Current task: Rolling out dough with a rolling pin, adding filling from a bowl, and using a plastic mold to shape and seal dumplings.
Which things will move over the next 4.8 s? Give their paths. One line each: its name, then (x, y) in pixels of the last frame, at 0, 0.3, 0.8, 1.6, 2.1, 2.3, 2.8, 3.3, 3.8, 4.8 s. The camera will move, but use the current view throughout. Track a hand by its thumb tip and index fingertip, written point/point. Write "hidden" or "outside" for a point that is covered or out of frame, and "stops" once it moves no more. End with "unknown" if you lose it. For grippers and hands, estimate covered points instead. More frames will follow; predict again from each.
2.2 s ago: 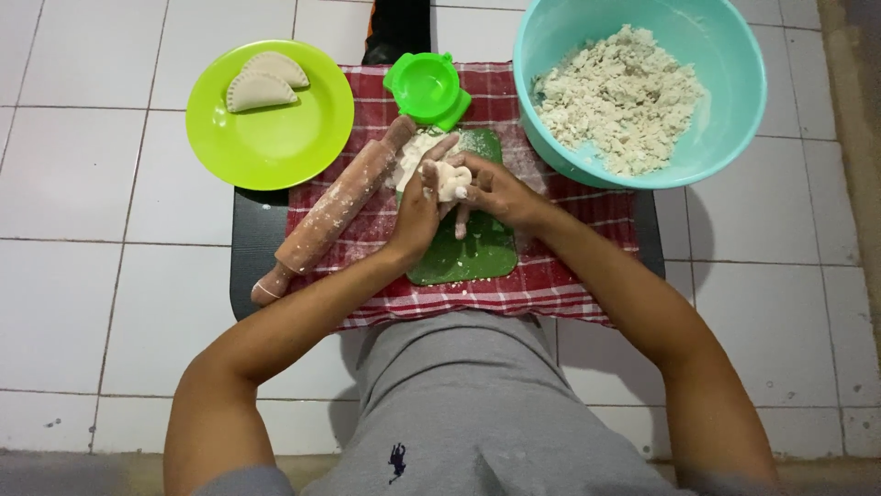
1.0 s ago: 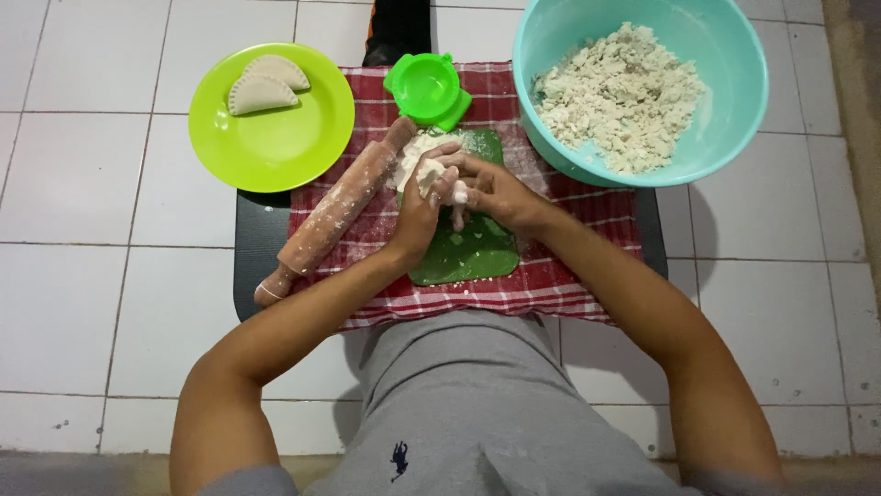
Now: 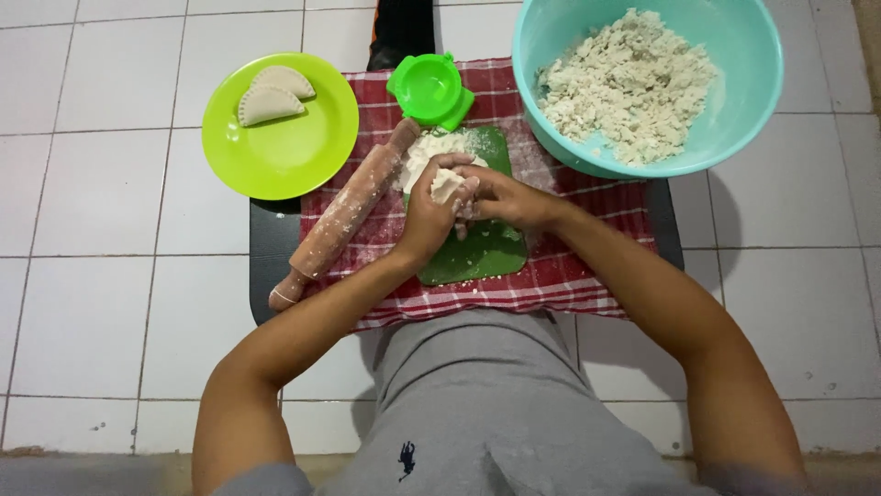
lump of white dough: (446, 186) (442, 182) (447, 185) (446, 195) (478, 205) (472, 203) (466, 200) (463, 197) (458, 198) (447, 199)
left hand: (479, 182)/(470, 157) (477, 181)/(462, 153) (443, 161)/(460, 172) (441, 177)/(454, 169) (471, 177)/(490, 185) (466, 177)/(486, 185) (455, 172)/(479, 180) (457, 172)/(480, 179) (456, 171)/(476, 176) (426, 162)/(461, 181)
right hand: (465, 206)/(439, 184) (459, 204)/(437, 185) (459, 213)/(437, 184) (551, 140)/(493, 149) (716, 245)/(568, 214) (719, 260)/(601, 222) (673, 362)/(634, 340) (504, 361)/(451, 336) (460, 339)/(403, 319) (444, 234)/(439, 159)

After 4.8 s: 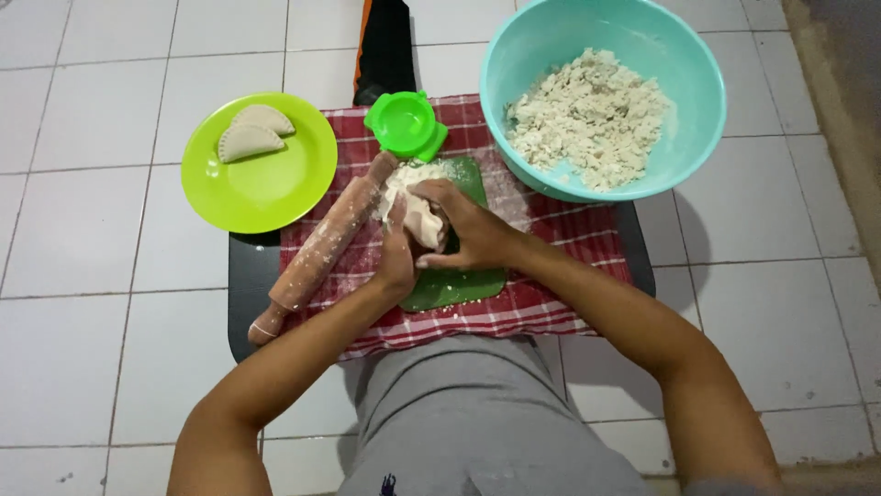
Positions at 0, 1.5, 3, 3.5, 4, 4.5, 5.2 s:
lump of white dough: (421, 220) (439, 207) (438, 214) (445, 219) (445, 217) (451, 208) (432, 213)
left hand: (400, 185)/(435, 203) (465, 215)/(445, 172) (442, 204)/(461, 199) (454, 237)/(469, 206) (456, 238)/(470, 194) (449, 204)/(464, 180) (438, 199)/(457, 193)
right hand: (418, 254)/(412, 182) (435, 224)/(448, 216) (459, 208)/(441, 227) (450, 216)/(444, 225) (443, 213)/(447, 231) (467, 186)/(441, 202) (437, 213)/(429, 229)

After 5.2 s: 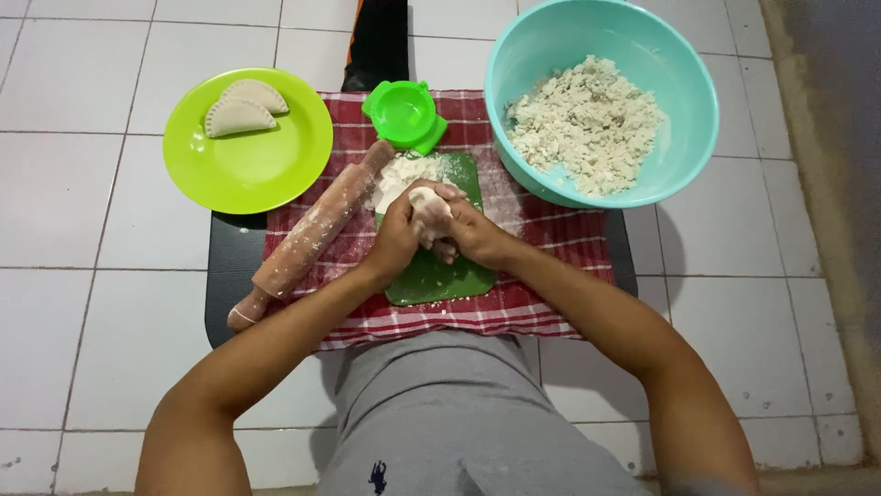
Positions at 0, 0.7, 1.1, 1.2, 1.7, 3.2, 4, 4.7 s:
left hand: (437, 196)/(455, 192) (412, 194)/(429, 208) (433, 202)/(446, 200) (438, 208)/(447, 196) (419, 198)/(426, 212) (445, 207)/(441, 174) (445, 199)/(449, 190) (431, 193)/(438, 180)
right hand: (431, 212)/(423, 227) (426, 240)/(415, 235) (428, 229)/(423, 241) (429, 220)/(424, 236) (442, 192)/(414, 208) (437, 201)/(425, 226) (432, 225)/(428, 242) (428, 242)/(424, 236)

